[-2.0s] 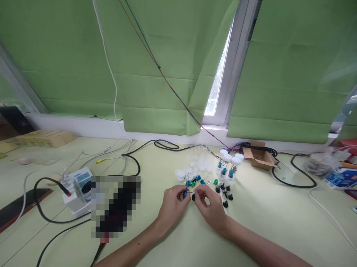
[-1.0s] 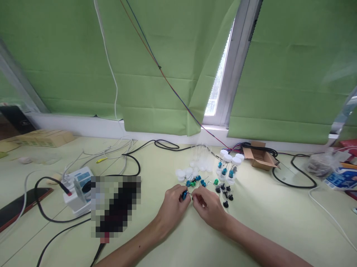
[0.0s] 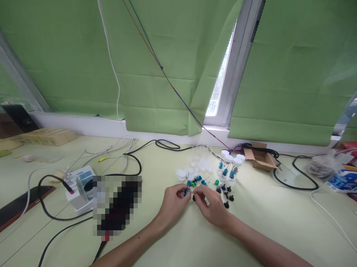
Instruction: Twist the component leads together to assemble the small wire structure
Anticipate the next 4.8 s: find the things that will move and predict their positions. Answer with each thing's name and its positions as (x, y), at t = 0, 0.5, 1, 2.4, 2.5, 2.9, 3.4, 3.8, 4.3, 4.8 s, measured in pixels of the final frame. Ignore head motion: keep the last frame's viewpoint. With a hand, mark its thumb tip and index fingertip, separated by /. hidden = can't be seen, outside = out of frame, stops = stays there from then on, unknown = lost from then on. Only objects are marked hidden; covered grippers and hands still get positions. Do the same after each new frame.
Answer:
left hand: (190, 192)/(193, 194) (193, 189)/(194, 190) (192, 187)/(195, 183) (193, 188)/(195, 189) (193, 188)/(195, 189) (194, 189)/(196, 190) (193, 187)/(193, 188) (194, 189)/(195, 189) (194, 191)/(197, 191) (195, 191)/(197, 192)
right hand: (198, 195)/(194, 198) (198, 192)/(195, 193) (199, 183)/(200, 186) (203, 181)/(202, 184) (203, 180)/(202, 183) (203, 180)/(202, 184) (203, 181)/(201, 183) (203, 181)/(202, 186) stops

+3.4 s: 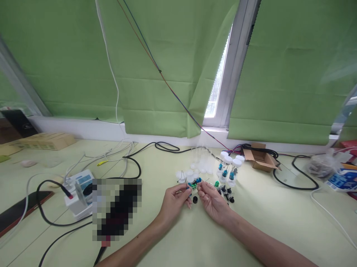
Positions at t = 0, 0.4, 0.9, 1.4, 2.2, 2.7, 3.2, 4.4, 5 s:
right hand: (203, 183)/(201, 185) (203, 183)/(202, 188) (203, 180)/(203, 189) (201, 183)/(201, 187) (201, 185)/(202, 186) (200, 184)/(203, 189) stops

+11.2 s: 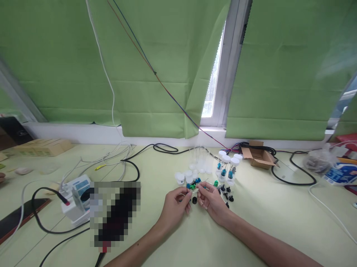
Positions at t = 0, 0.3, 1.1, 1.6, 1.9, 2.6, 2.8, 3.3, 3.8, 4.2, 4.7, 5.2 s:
left hand: (194, 193)/(194, 198) (193, 193)/(194, 198) (194, 193)/(195, 198) (194, 195)/(196, 200) (193, 196)/(197, 200) (190, 200)/(197, 199) (192, 200)/(199, 200) (192, 195)/(195, 199) (192, 194)/(194, 198) (194, 198)/(197, 202) (194, 202)/(201, 201) (193, 197)/(197, 200)

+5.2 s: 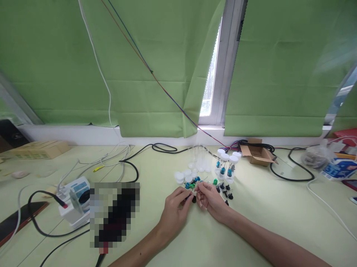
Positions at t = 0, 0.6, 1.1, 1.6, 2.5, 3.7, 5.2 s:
left hand: (192, 196)/(197, 199) (192, 194)/(195, 198) (191, 191)/(192, 194) (191, 193)/(193, 196) (190, 190)/(191, 192) (193, 194)/(194, 198) (192, 191)/(193, 196)

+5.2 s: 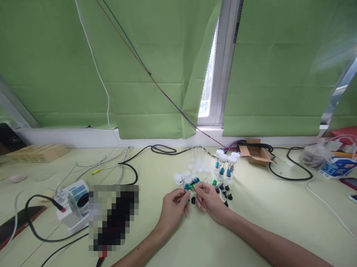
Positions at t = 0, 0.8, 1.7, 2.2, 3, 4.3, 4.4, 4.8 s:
left hand: (192, 193)/(192, 197) (192, 193)/(193, 198) (190, 191)/(191, 194) (191, 193)/(191, 198) (194, 195)/(195, 202) (196, 197)/(197, 203) stops

